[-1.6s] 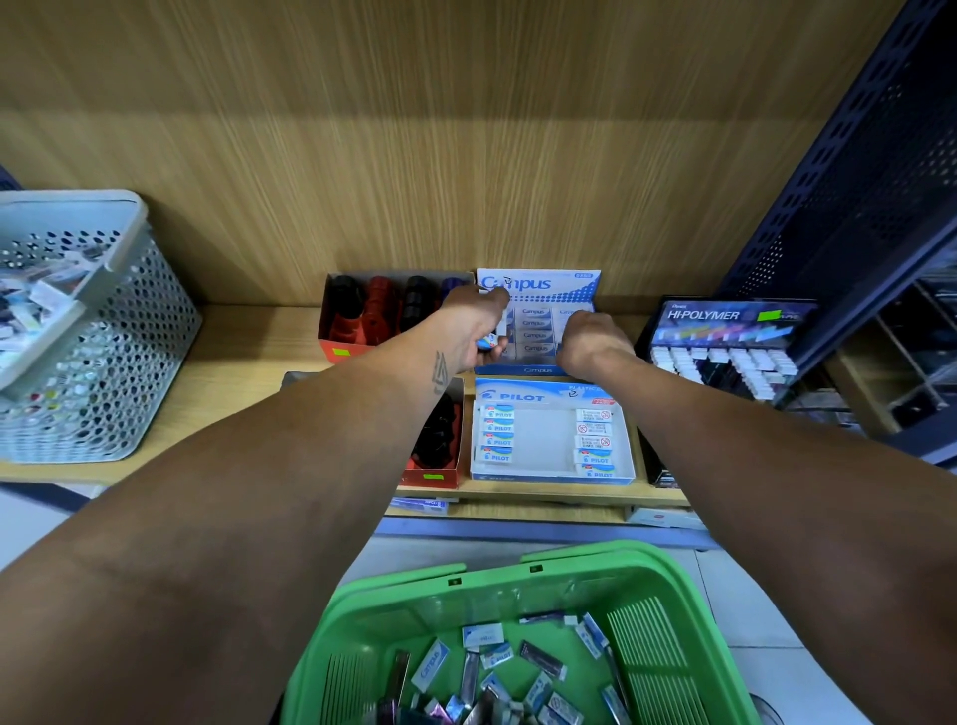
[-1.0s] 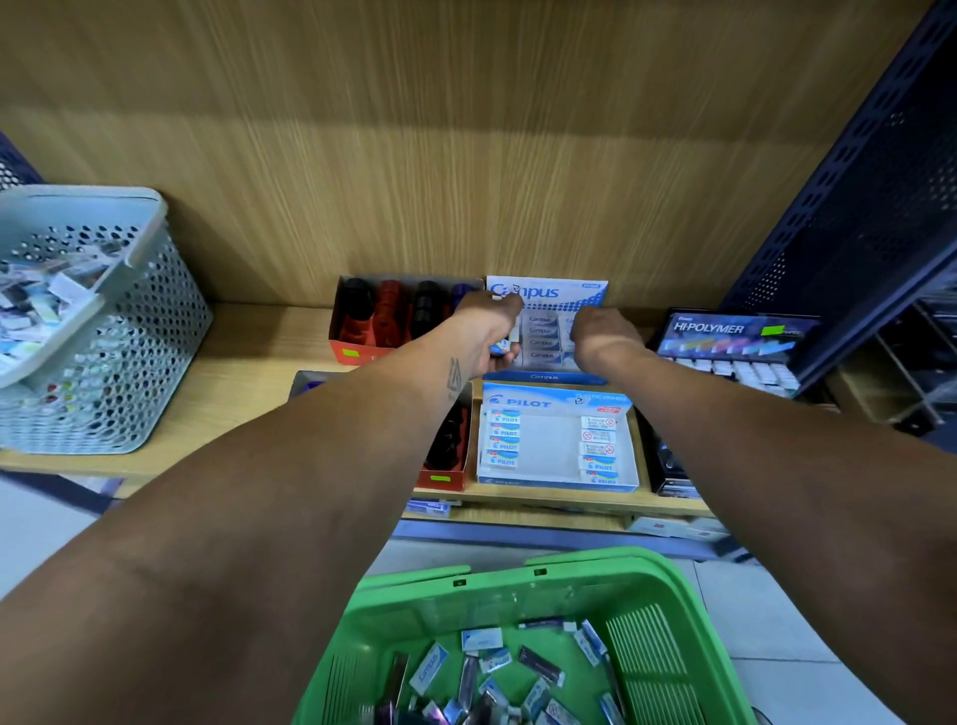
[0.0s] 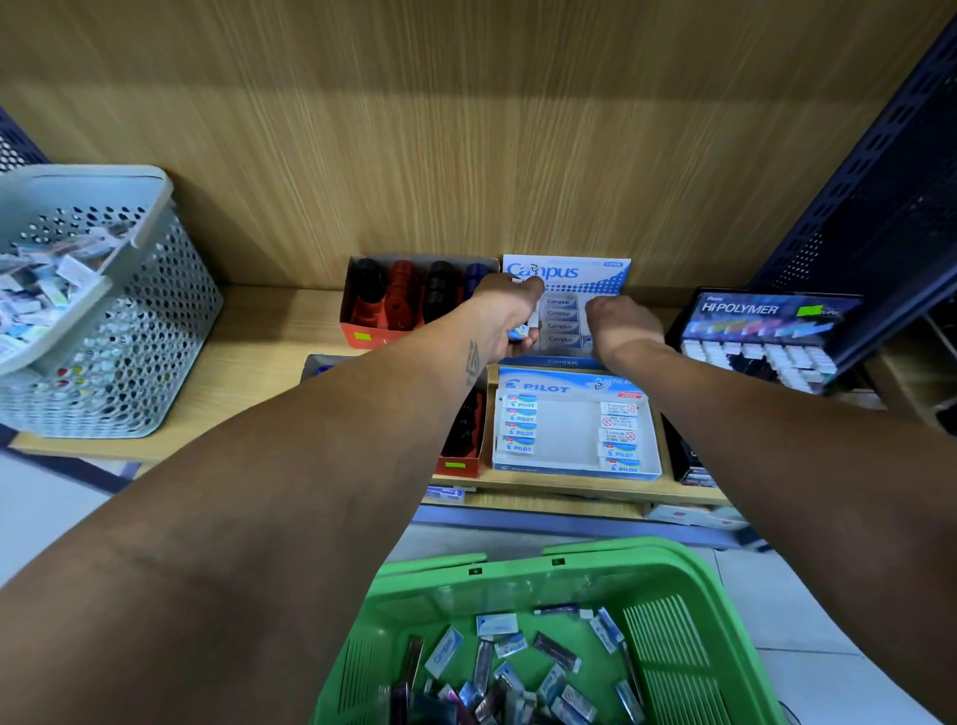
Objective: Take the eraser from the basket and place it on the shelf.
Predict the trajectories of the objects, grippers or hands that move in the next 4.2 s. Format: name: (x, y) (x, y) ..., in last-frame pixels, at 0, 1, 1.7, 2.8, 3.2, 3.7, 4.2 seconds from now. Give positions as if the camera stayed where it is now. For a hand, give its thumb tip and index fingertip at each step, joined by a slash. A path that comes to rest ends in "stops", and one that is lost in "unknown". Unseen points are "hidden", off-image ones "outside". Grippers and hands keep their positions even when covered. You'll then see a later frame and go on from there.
bunch of blue-and-white erasers: (522, 329) (525, 352) (507, 286) (491, 310) (523, 326) (521, 326) (503, 404)
left hand: (535, 286)/(539, 299) (575, 297)/(556, 321) (527, 264)/(524, 266) (522, 277)/(522, 288) (552, 297)/(560, 310) (558, 299)/(558, 308) (529, 403)/(528, 395)
right hand: (613, 327)/(599, 319) (598, 300)/(587, 296) (598, 310)/(592, 292) (545, 319)/(526, 310) (549, 325)/(535, 293) (568, 321)/(568, 297) (567, 445)/(574, 437)

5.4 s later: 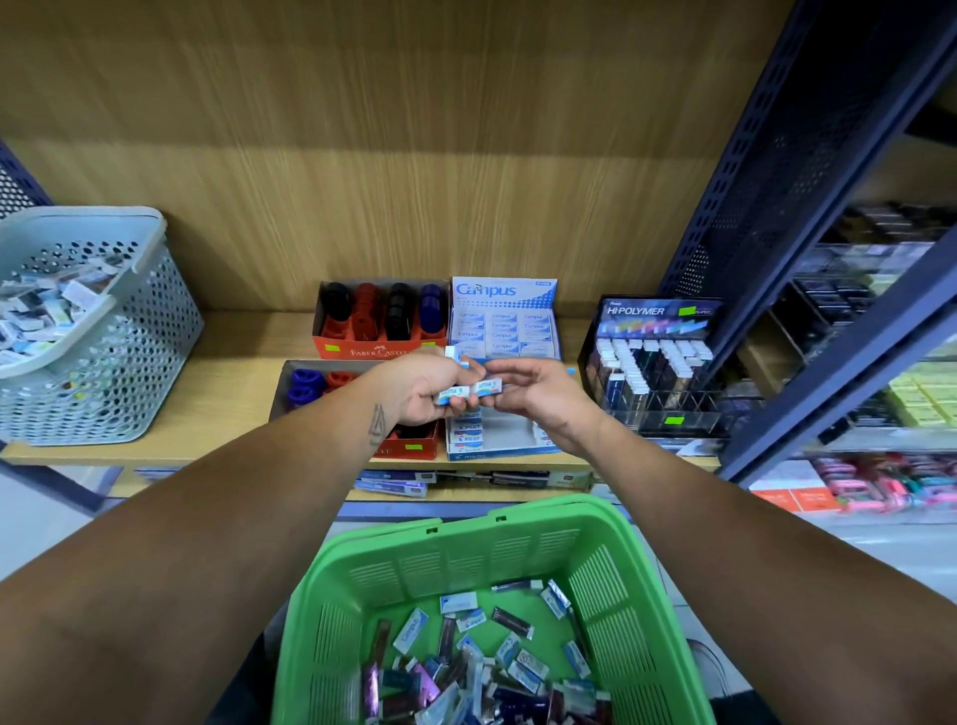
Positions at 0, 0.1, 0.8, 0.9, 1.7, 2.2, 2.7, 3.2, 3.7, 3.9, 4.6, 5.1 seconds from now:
bunch of blue-and-white erasers: (453, 392) (454, 390) (451, 372) (450, 373) (456, 388) (453, 384) (475, 391) (454, 407) hidden hidden hidden hidden
blue-and-white Pilot eraser: (487, 387) (490, 385) (491, 405) (493, 399) (507, 413) (495, 416) stops
white Campus eraser: hidden hidden hidden hidden hidden hidden (491, 396) (503, 400) (538, 334) (519, 339) hidden hidden
blue-and-white Pilot eraser: hidden hidden hidden hidden hidden hidden hidden hidden (501, 395) (501, 423) (511, 418) (502, 407)
left hand: (480, 379)/(481, 377) (482, 374)/(482, 375) (460, 372)/(457, 366) (460, 372)/(456, 367) (480, 387)/(473, 392) (473, 371)/(477, 382) (477, 400)/(473, 392) (473, 405)/(483, 391) (510, 413)/(502, 397) (517, 414)/(503, 400) (493, 417)/(480, 401) (497, 425)/(491, 403)
right hand: (497, 407)/(488, 376) (495, 402)/(490, 380) (498, 378)/(534, 381) (493, 403)/(525, 398) (515, 413)/(528, 404) (503, 421)/(505, 414) (523, 408)/(510, 399) (511, 414)/(514, 400) (551, 345)/(555, 341) (544, 336)/(545, 323) (537, 337)/(522, 332) (512, 414)/(510, 410)

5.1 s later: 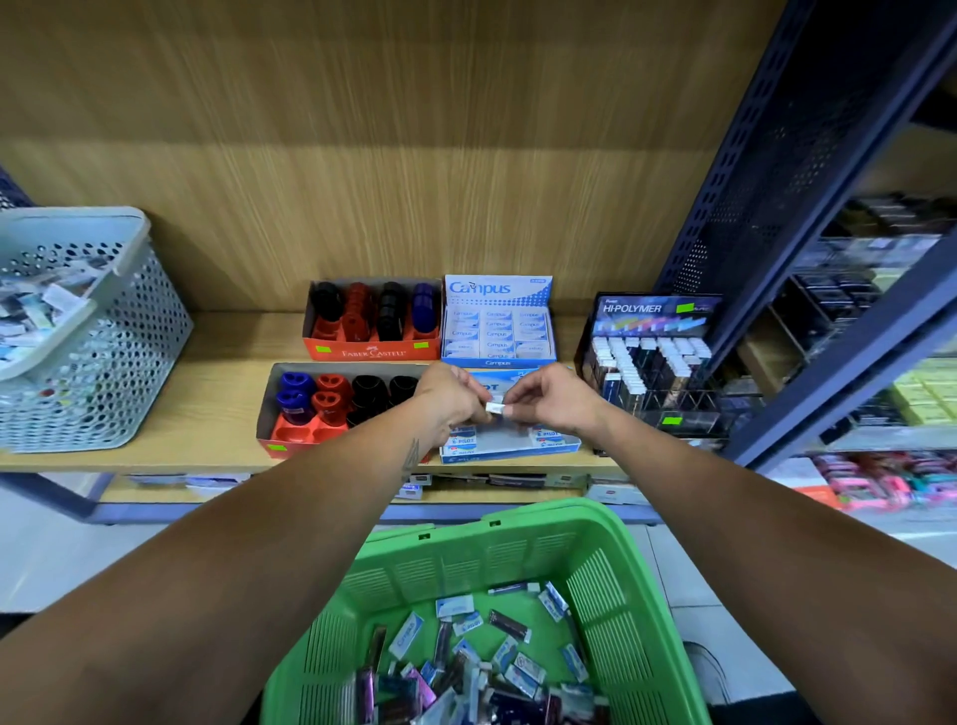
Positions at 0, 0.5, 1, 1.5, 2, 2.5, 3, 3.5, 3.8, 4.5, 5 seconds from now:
blue-and-white Pilot eraser: (496, 408) (501, 430) (493, 423) (487, 417) stops
left hand: (490, 427)/(485, 405) (480, 444)/(475, 414) (451, 423)/(472, 403) (488, 566)/(489, 567) (456, 634)/(458, 611) (477, 632)/(485, 615) (474, 635)/(473, 656) (460, 637)/(460, 662) (461, 635)/(462, 659) (443, 636)/(442, 636) (464, 578)/(478, 608)
right hand: (506, 416)/(504, 412) (505, 442)/(503, 424) (507, 421)/(500, 416) (530, 552)/(524, 549) (536, 617)/(535, 597) (526, 615)/(523, 616) (506, 683)/(496, 666) outside/(502, 683) outside/(496, 710) outside/(483, 692) (486, 621)/(483, 561)

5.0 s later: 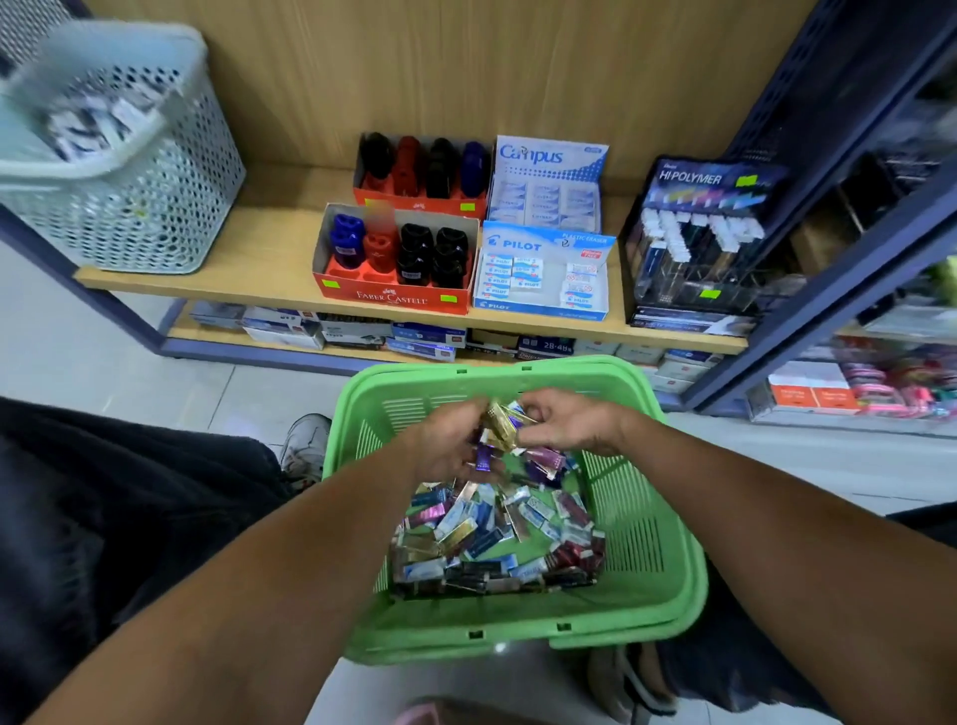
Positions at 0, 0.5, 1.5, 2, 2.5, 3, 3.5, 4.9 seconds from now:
bunch of gold pencil lead cases: (502, 426) (536, 303) (666, 207) (645, 232) (620, 243) (609, 226) (570, 222) (668, 237)
light blue pencil lead case: hidden hidden (703, 181) (714, 190) (667, 228) hidden hidden hidden
pink pencil lead case: hidden (561, 357) (679, 222) (633, 245) (605, 254) (615, 257) (628, 239) hidden
purple pencil lead case: hidden hidden (674, 198) (641, 217) (618, 228) (616, 227) (594, 232) (676, 237)
left hand: (495, 410)/(504, 437) (567, 307)/(566, 311) (668, 188)/(674, 190) (642, 211)/(645, 209) (628, 219)/(624, 220) (619, 217)/(622, 219) (580, 213)/(568, 212) (684, 222)/(686, 228)
right hand: (512, 443)/(511, 404) (534, 332)/(549, 317) (687, 192)/(697, 193) (723, 192)/(728, 174) (664, 235)/(666, 226) (641, 215)/(651, 218) (652, 258)/(638, 227) (788, 216)/(759, 216)

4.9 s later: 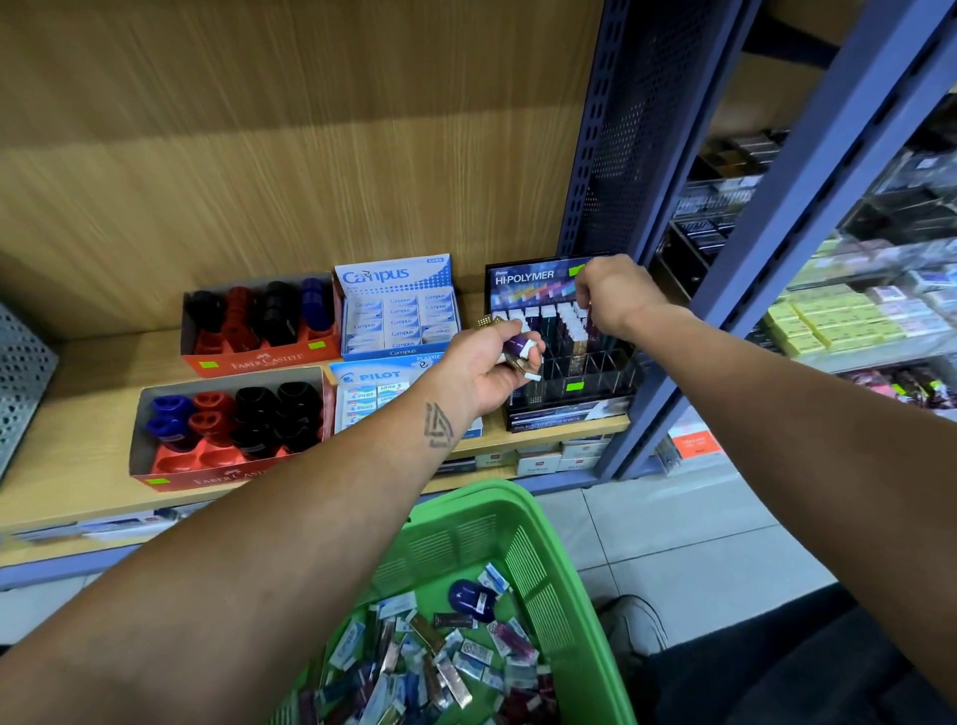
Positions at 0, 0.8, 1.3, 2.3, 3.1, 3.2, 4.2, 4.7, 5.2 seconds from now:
bunch of gold pencil lead cases: (511, 347) (514, 344) (510, 342) (489, 325) (493, 326) (492, 328) (467, 331) (464, 329) (454, 339)
purple pencil lead case: (519, 345) (522, 341) (521, 340) (510, 299) (542, 307) (537, 311) hidden hidden hidden
left hand: (522, 330)/(527, 335) (530, 325)/(532, 330) (528, 325)/(531, 332) (499, 295)/(501, 306) (502, 327)/(501, 313) (505, 328)/(502, 315) (481, 338)/(477, 309) (471, 337)/(474, 303) (436, 327)/(456, 328)
right hand: (618, 300)/(594, 303) (619, 303)/(597, 303) (624, 314)/(598, 316) (527, 305)/(523, 298) (549, 301)/(539, 295) (546, 307)/(536, 302) (495, 340)/(502, 322) (473, 323)/(473, 319) (458, 321)/(469, 312)

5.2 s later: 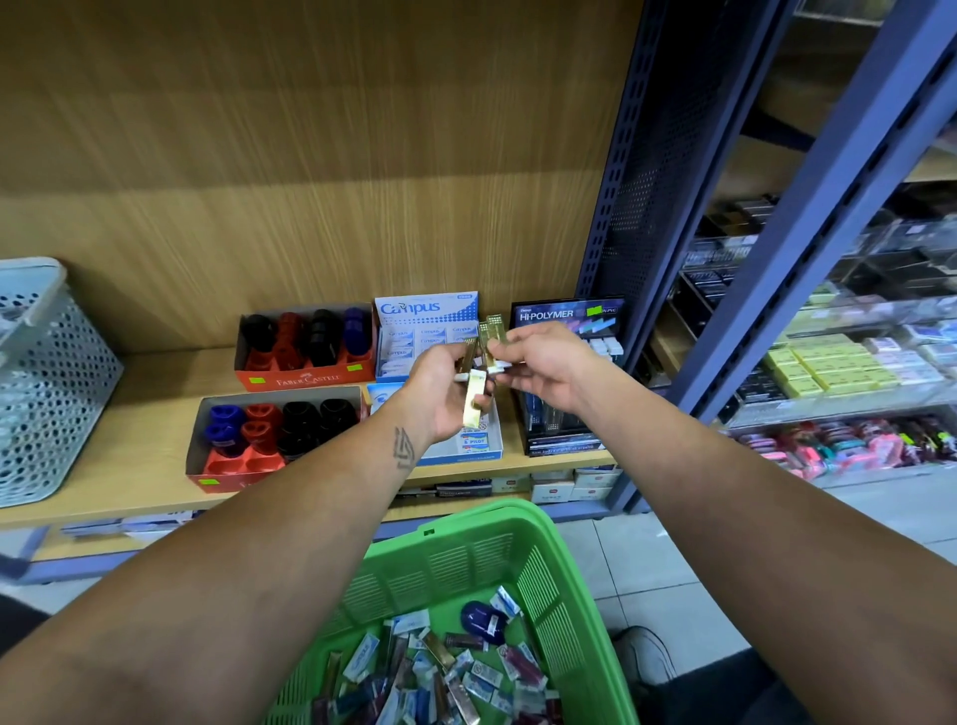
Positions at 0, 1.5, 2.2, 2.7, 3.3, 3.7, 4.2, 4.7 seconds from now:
bunch of gold pencil lead cases: (483, 366) (456, 355) (474, 346) (483, 372) (488, 356) (518, 342) (545, 322) (562, 315)
left hand: (467, 355)/(485, 357) (424, 341)/(420, 324) (444, 336)/(452, 336) (468, 359)/(480, 364) (471, 352)/(478, 352) (511, 333)/(514, 333) (527, 314)/(523, 322) (544, 309)/(544, 312)
right hand: (488, 350)/(496, 343) (450, 373)/(457, 361) (481, 367)/(480, 351) (483, 391)/(486, 369) (489, 354)/(485, 352) (525, 324)/(519, 334) (559, 309)/(554, 314) (580, 307)/(575, 308)

